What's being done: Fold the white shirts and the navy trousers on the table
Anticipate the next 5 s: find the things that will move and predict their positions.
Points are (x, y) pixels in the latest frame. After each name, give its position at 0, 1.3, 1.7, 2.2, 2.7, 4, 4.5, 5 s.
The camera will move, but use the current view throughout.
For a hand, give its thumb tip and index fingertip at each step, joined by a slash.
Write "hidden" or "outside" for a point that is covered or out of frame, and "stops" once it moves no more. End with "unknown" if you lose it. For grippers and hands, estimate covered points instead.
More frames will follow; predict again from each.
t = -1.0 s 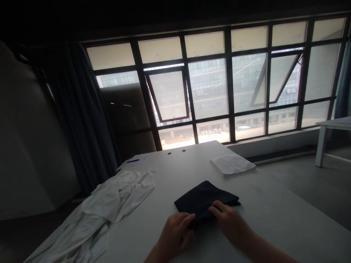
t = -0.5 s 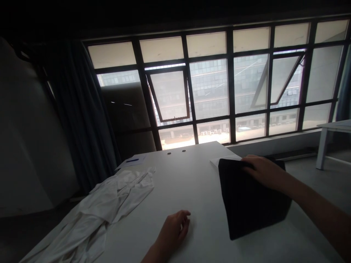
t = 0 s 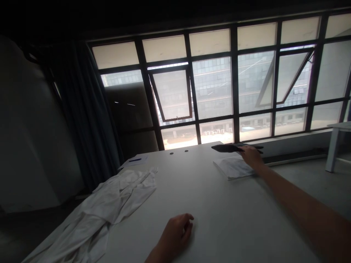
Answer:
folded navy trousers: (236, 148) (236, 164) stops
white button-up shirt: (120, 203) (120, 203) (120, 203) (120, 203) (114, 207) (159, 206) (171, 209) (182, 213)
left hand: (189, 225)/(194, 221) (190, 227)/(195, 224) (191, 228)/(197, 226) (136, 197)/(138, 196) (103, 209)/(102, 210) (181, 228)/(177, 216) (184, 231)/(183, 232) (183, 242)/(186, 231)
right hand: (241, 151)/(238, 148) (241, 178)/(238, 170) (229, 195)/(230, 186) (209, 221)/(206, 208) (209, 221)/(206, 208) (209, 220)/(211, 219) (212, 220)/(207, 214) (219, 210)/(215, 206)

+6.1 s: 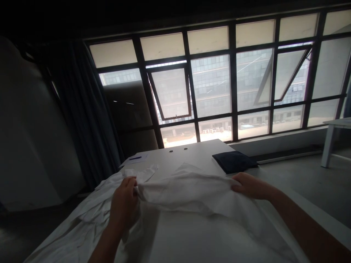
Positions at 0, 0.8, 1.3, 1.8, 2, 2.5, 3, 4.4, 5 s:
white button-up shirt: (189, 199) (190, 205) (209, 221) (214, 221) (211, 218) (199, 223) (194, 222) (195, 211) (196, 189)
left hand: (134, 191)/(139, 184) (179, 224)/(178, 218) (178, 221)/(180, 211) (174, 206)/(171, 214) (169, 204)/(162, 206) (151, 207)/(154, 203) (149, 201)/(152, 199) unknown
right hand: (232, 186)/(232, 188) (227, 205)/(222, 202) (245, 201)/(238, 198) (239, 175)/(237, 172) (240, 172)/(237, 170) (235, 181)/(232, 183) (224, 177)/(220, 169) (222, 246)/(221, 243) (216, 198)/(214, 183)

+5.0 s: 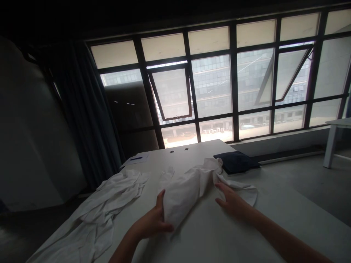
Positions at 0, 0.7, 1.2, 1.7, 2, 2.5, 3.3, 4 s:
white button-up shirt: (197, 190) (204, 191) (203, 193) (200, 202) (202, 207) (194, 209) (191, 209) (194, 210)
left hand: (172, 224)/(164, 188) (177, 194)/(174, 184) (176, 193)/(173, 185) (171, 191)/(166, 185) (164, 188)/(159, 183) (143, 187)/(143, 184) (179, 262)/(176, 247) (179, 239)/(178, 229)
right hand: (219, 199)/(216, 184) (201, 222)/(201, 211) (210, 194)/(210, 197) (228, 198)/(213, 180) (247, 232)/(213, 196) (280, 239)/(233, 218) (229, 215)/(226, 215) (236, 183)/(242, 188)

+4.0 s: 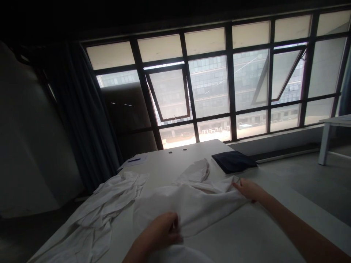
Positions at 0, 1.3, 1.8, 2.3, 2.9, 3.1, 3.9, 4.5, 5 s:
white button-up shirt: (192, 210) (193, 212) (189, 210) (211, 224) (206, 223) (210, 229) (206, 228) (209, 223) (200, 222)
left hand: (177, 240)/(176, 230) (184, 227)/(183, 207) (183, 228)/(176, 207) (189, 262)/(198, 238) outside/(201, 238) unknown
right hand: (233, 182)/(240, 187) (231, 186)/(238, 193) unknown

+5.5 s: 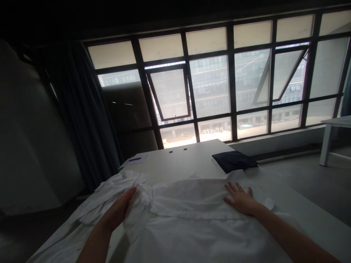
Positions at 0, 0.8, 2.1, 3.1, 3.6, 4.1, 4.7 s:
white button-up shirt: (197, 219) (197, 225) (206, 238) (206, 225) (207, 231) (208, 232) (203, 236)
left hand: (138, 190)/(141, 190) (158, 216)/(155, 200) (187, 233)/(183, 238) (187, 197)/(185, 195) (186, 195)/(185, 197) (181, 184)/(179, 191) (169, 194)/(167, 195)

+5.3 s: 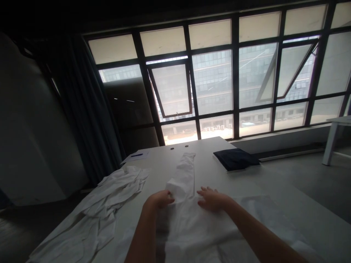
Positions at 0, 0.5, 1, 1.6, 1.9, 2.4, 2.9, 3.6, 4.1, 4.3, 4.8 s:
white button-up shirt: (200, 230) (197, 225) (197, 224) (202, 218) (201, 213) (202, 214) (206, 216) stops
left hand: (173, 197)/(171, 193) (179, 193)/(171, 187) (172, 193)/(169, 190) (179, 204)/(174, 194) (177, 193)/(172, 185) (190, 203)/(188, 192) (170, 207)/(166, 196) (166, 207)/(164, 199) stops
right hand: (199, 204)/(197, 193) (197, 189)/(194, 181) (211, 198)/(212, 186) (227, 198)/(227, 187) (220, 186)/(221, 177) (197, 205)/(197, 193) (260, 192)/(254, 188) (268, 208)/(267, 203) (266, 203)/(262, 200) (265, 202)/(264, 202) (266, 196)/(264, 198)

